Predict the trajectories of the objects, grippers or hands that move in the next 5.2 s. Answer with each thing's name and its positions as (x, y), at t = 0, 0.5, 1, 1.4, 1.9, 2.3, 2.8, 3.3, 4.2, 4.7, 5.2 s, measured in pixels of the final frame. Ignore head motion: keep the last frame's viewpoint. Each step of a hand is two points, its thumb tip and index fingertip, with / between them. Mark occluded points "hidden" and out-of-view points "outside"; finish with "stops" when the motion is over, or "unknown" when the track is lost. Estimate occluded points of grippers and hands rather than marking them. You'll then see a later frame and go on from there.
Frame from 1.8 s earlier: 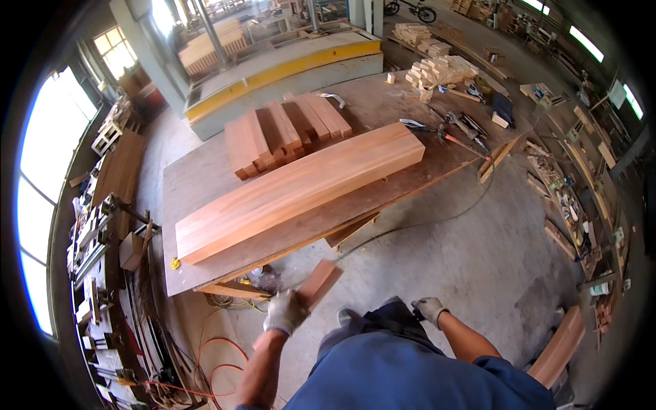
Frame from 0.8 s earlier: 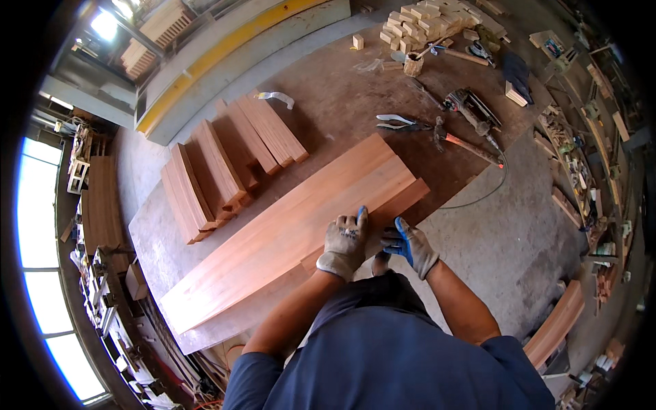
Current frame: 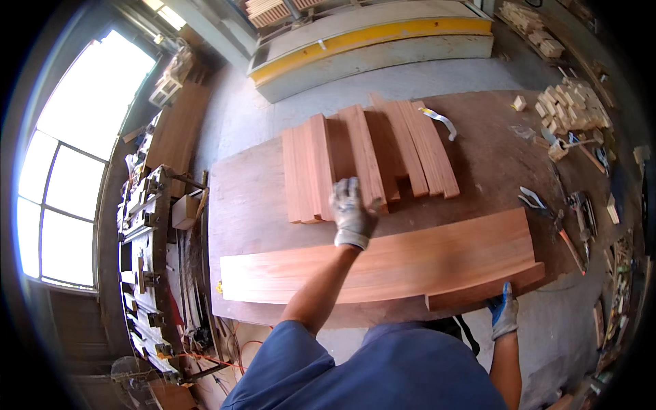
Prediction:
short reddish-brown wooden slat: (323, 165) (341, 167) (479, 227) (490, 261) (490, 268) (490, 268) (493, 265) (493, 259) (489, 268) stops
left hand: (377, 201)/(355, 180) (343, 203)/(350, 201) (449, 265)/(450, 233) (457, 281)/(469, 255) (468, 288)/(480, 259) (476, 302)/(498, 275) (478, 294)/(497, 271) (483, 258)/(491, 249) (482, 277)/(489, 253) unknown
right hand: (509, 284)/(502, 281) (507, 286)/(501, 282) (498, 284)/(494, 283) (494, 285)/(493, 281) stops

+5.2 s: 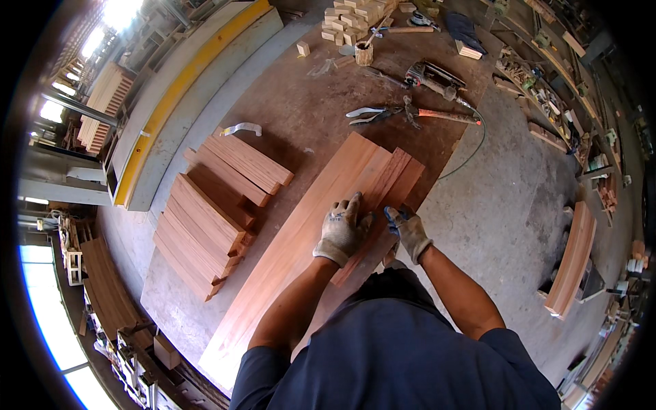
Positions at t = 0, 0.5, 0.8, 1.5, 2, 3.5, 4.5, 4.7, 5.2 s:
short reddish-brown wooden slat: (381, 220) (383, 220) (383, 220) (383, 221) (383, 221) (389, 226) (389, 233) (389, 233) (384, 223)
short reddish-brown wooden slat: (366, 206) (367, 206) (366, 206) (367, 206) (367, 206) (353, 198) (366, 215) stops
left hand: (367, 218)/(359, 195) (368, 217)/(359, 194) (369, 217)/(358, 194) (370, 217)/(359, 195) (370, 217)/(359, 195) (352, 210)/(341, 188) (368, 233)/(357, 204) (368, 228)/(358, 201) (375, 248)/(354, 209)
right hand: (386, 211)/(393, 205) (387, 210)/(394, 204) (388, 210)/(394, 204) (388, 210)/(395, 203) (388, 210)/(397, 204) (401, 216)/(400, 213) (405, 215)/(402, 209) (406, 214)/(402, 207) (397, 206)/(397, 210)

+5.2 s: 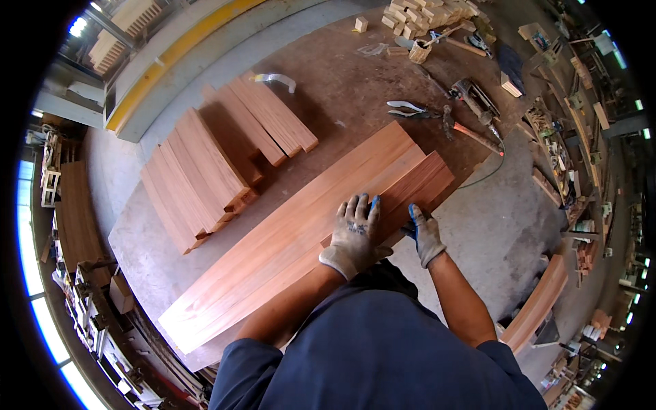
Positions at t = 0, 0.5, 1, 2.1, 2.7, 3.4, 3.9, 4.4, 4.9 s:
short reddish-brown wooden slat: (398, 217) (399, 213) (398, 214) (396, 215) (394, 216) (397, 214) (394, 213) (393, 214) (383, 218)
left hand: (385, 240)/(378, 196) (380, 243)/(376, 199) (380, 242)/(376, 200) (380, 241)/(374, 202) (380, 241)/(373, 201) (380, 243)/(390, 211) (380, 242)/(389, 211) (376, 243)/(387, 211) (345, 269)/(345, 243)
right hand: (413, 205)/(409, 209) (421, 199)/(423, 196) (427, 153)/(432, 165) (424, 155)/(431, 161) (424, 155)/(430, 170) (433, 166)/(431, 164) (436, 161)/(432, 161) stops

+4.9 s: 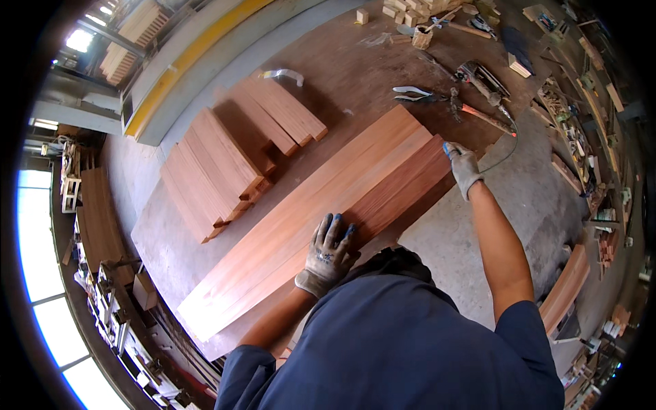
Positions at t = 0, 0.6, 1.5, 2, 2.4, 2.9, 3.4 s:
short reddish-brown wooden slat: (394, 202) (392, 201) (402, 198) (403, 197) (408, 210) (403, 216) (400, 213)
short reddish-brown wooden slat: (380, 188) (379, 187) (388, 182) (389, 182) (391, 184) (394, 183) (388, 175)
left hand: (357, 253)/(355, 226) (356, 253)/(355, 229) (383, 231)/(390, 199) (385, 220)/(385, 189) (381, 209)/(383, 187) (378, 213)/(380, 176) (375, 205)/(372, 171)
right hand: (446, 144)/(442, 144) (449, 144)/(444, 143) (444, 144)/(440, 145) (449, 146)/(444, 148) (456, 160)/(450, 158) (456, 163)/(450, 160) (452, 159)/(447, 157)

